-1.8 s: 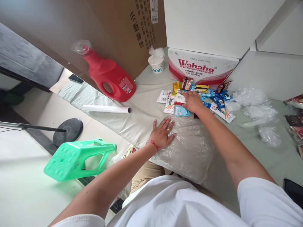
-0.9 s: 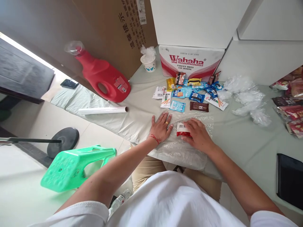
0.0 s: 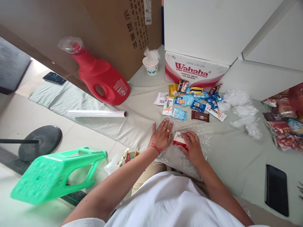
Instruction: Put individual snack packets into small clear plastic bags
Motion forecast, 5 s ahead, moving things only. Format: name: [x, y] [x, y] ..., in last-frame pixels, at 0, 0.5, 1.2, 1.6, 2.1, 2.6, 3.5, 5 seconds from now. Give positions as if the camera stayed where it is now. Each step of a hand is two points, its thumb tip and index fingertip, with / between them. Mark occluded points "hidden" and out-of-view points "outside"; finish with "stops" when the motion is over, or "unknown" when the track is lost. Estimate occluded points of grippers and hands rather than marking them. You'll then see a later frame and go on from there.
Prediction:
red and white snack packet: [180, 140] [182, 141] [183, 141] [183, 141] [187, 140] [186, 139] [183, 142] [184, 144]
clear plastic film: [185, 150] [184, 149] [182, 147] [183, 136] [182, 134] [184, 133] [187, 142] [191, 145]
left hand: [171, 133]/[173, 123] [171, 132]/[172, 122] [166, 132]/[168, 123] [155, 123]/[156, 118] [182, 150]/[188, 143] [181, 146]/[185, 138] [175, 149]/[177, 150] [182, 149]/[184, 147]
right hand: [179, 145]/[180, 134] [182, 148]/[182, 135] [196, 162]/[191, 162] [194, 134]/[193, 137] [192, 131]/[194, 133] [187, 119]/[186, 114] [189, 154]/[180, 152] [201, 144]/[202, 139]

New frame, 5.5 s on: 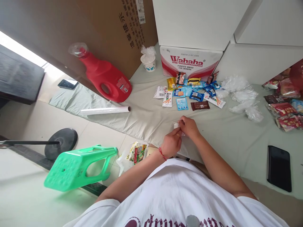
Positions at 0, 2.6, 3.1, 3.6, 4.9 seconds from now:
red and white snack packet: [180, 130] hidden [293, 130] stops
clear plastic film: [179, 128] hidden [293, 130] stops
clear plastic film: [242, 107] [242, 107] [238, 107] [200, 129] [188, 132]
left hand: [178, 137]/[182, 133] [152, 129]/[154, 127] [153, 130]/[155, 128] [178, 135]/[179, 133] [174, 125]/[172, 127]

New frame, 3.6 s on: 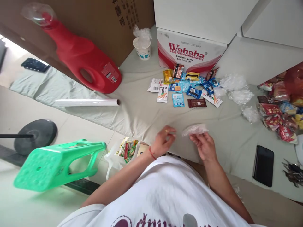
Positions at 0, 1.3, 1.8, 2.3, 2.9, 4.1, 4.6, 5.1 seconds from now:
clear plastic film: [196, 130] [182, 133] [185, 127] [184, 128] [191, 135] hidden [190, 130] [183, 138]
left hand: [172, 135]/[174, 132] [168, 124]/[166, 126] [177, 130]/[177, 132] [169, 124]/[166, 127] [159, 118]/[157, 123] [168, 119]/[166, 119] [180, 126]/[179, 127] [159, 118]/[162, 123]

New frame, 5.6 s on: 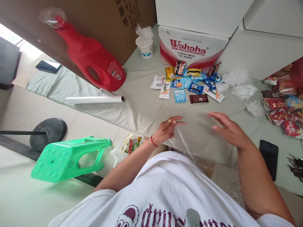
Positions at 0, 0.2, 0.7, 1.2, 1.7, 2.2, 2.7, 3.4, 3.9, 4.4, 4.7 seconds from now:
clear plastic film: [189, 145] [195, 147] [191, 127] [194, 117] [195, 116] [196, 123] [189, 125] [188, 126] [182, 128] stops
brown snack bar: [199, 98] [199, 98] [199, 98] [199, 98] [199, 98] [199, 98] [199, 98] [199, 98] [199, 99] [183, 122] [196, 115]
left hand: [177, 120]/[181, 118] [180, 121]/[183, 117] [169, 110]/[167, 110] [170, 105]/[169, 105] [172, 104]/[170, 105] [173, 103]/[172, 102] [167, 98]/[166, 94] [174, 119]/[175, 110] [175, 121]/[174, 110] [174, 120]/[174, 110] [172, 119]/[173, 109]
right hand: [213, 128]/[209, 117] [190, 132]/[186, 126] [198, 114]/[200, 113] [214, 103]/[214, 101] [195, 131]/[187, 125] [179, 137]/[177, 136] [159, 143]/[161, 128] [188, 132]/[182, 128] [199, 103]/[201, 96] [181, 124]/[184, 119] [195, 116]/[195, 113]

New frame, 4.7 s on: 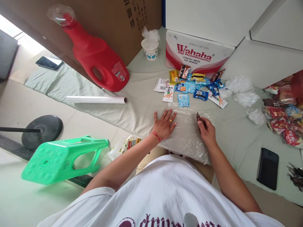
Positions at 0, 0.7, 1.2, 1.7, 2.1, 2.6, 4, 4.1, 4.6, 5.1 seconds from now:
brown snack bar: [200, 120] [194, 121] [189, 127] [189, 127] [188, 126] [183, 129] stops
yellow and black snack packet: [198, 77] [198, 77] [198, 77] [198, 77] [198, 77] [198, 77] [198, 77] [197, 77] [194, 90] [195, 90]
left hand: [176, 123]/[176, 113] [171, 121]/[171, 111] [169, 123]/[170, 112] stops
right hand: [199, 121]/[199, 118] [192, 124]/[193, 116] [191, 115]/[190, 112] [210, 108]/[208, 106] [189, 131]/[187, 123] [189, 121]/[186, 117] [198, 87]/[198, 83] [197, 85]/[199, 75] [200, 94]/[198, 88] [222, 84]/[224, 85]

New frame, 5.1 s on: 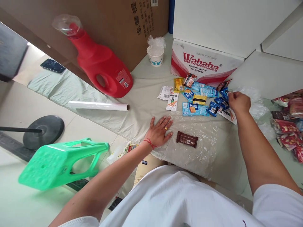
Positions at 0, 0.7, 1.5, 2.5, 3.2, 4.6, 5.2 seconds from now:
clear plastic film: [189, 145] [189, 145] [189, 145] [189, 144] [188, 132] [177, 131] [184, 135]
black and red snack packet: [224, 84] [233, 81] [188, 138] [189, 136] [189, 136] [184, 135] [183, 136]
left hand: [172, 133]/[173, 121] [173, 133]/[174, 121] [172, 133]/[173, 121] [160, 162]/[168, 156] [168, 124]/[167, 124] [183, 144]/[191, 142] [164, 113]/[163, 111]
right hand: [229, 94]/[231, 95] [232, 84]/[236, 82] [189, 136]/[187, 134] [202, 174]/[199, 167] [210, 140]/[209, 142] [192, 145]/[187, 145] [190, 147]/[185, 144]

